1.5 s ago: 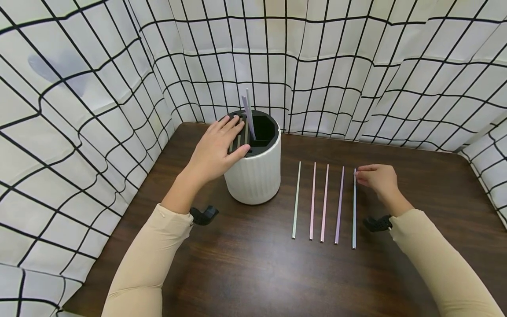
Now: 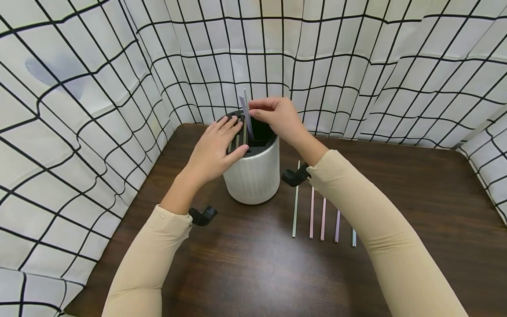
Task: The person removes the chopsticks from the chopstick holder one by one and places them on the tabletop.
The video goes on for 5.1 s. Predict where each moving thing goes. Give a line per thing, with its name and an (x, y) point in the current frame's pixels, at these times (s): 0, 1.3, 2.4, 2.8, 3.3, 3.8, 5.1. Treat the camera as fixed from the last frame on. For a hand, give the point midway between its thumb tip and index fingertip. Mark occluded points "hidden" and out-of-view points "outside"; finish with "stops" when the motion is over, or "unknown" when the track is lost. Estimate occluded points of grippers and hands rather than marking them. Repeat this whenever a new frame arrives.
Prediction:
pale green chopstick: (248, 114) (300, 69) (372, 197) (369, 204) (369, 208) (368, 209) (362, 181)
right hand: (239, 109) (295, 50) (363, 166) (359, 176) (356, 179) (357, 174) (274, 118)

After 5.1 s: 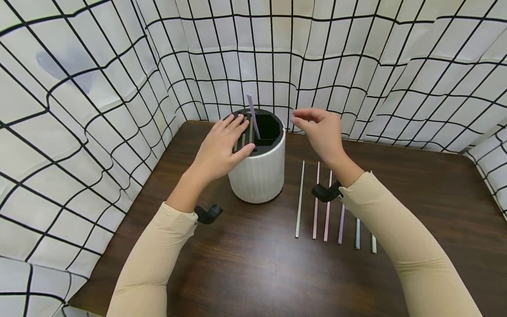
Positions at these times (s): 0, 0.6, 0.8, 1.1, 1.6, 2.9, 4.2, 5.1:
purple chopstick: (254, 117) (253, 117) (253, 117) (257, 111) (289, 81) (406, 182) (385, 210) (381, 183)
right hand: (281, 117) (242, 117) (241, 116) (245, 109) (286, 66) (396, 149) (370, 171) (288, 120)

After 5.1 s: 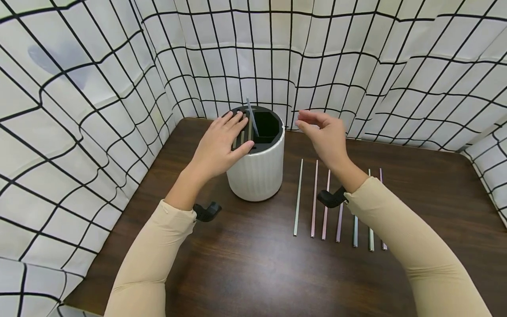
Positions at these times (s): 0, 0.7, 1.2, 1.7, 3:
light blue chopstick: (253, 117) (251, 118) (263, 104) (379, 70) (413, 196)
right hand: (287, 118) (241, 120) (253, 97) (371, 59) (401, 169)

